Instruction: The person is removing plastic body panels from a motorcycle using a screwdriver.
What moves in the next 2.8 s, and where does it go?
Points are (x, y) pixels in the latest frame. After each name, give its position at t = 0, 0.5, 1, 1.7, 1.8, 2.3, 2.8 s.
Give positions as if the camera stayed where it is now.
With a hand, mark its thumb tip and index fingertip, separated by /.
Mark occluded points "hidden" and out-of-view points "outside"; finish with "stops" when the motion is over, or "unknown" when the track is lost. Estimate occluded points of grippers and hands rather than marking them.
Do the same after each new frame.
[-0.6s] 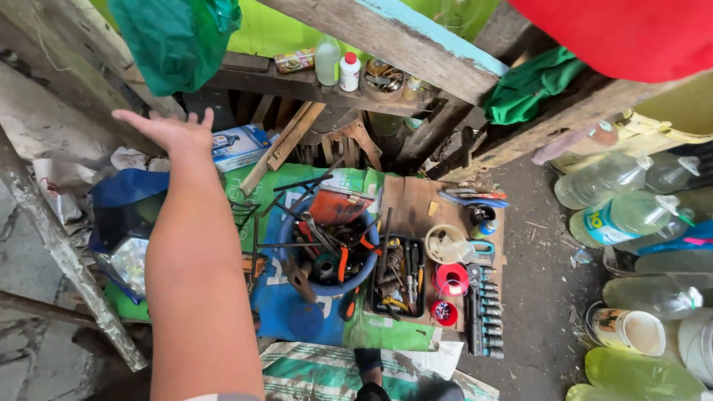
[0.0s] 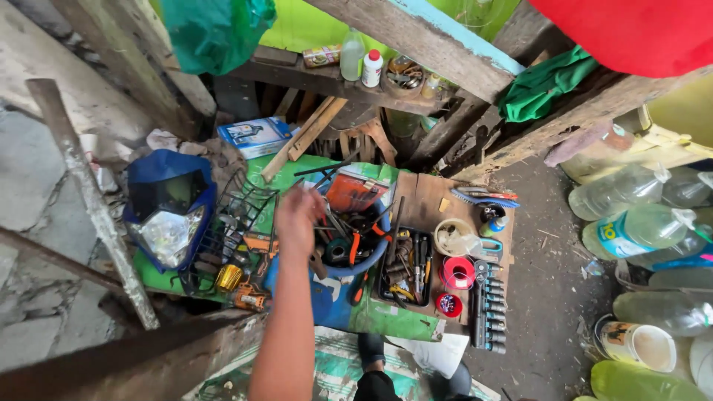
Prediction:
thin dark metal screwdriver: hidden (547, 362) outside outside outside outside hidden
left hand: (311, 193)/(307, 192) outside outside outside outside outside outside

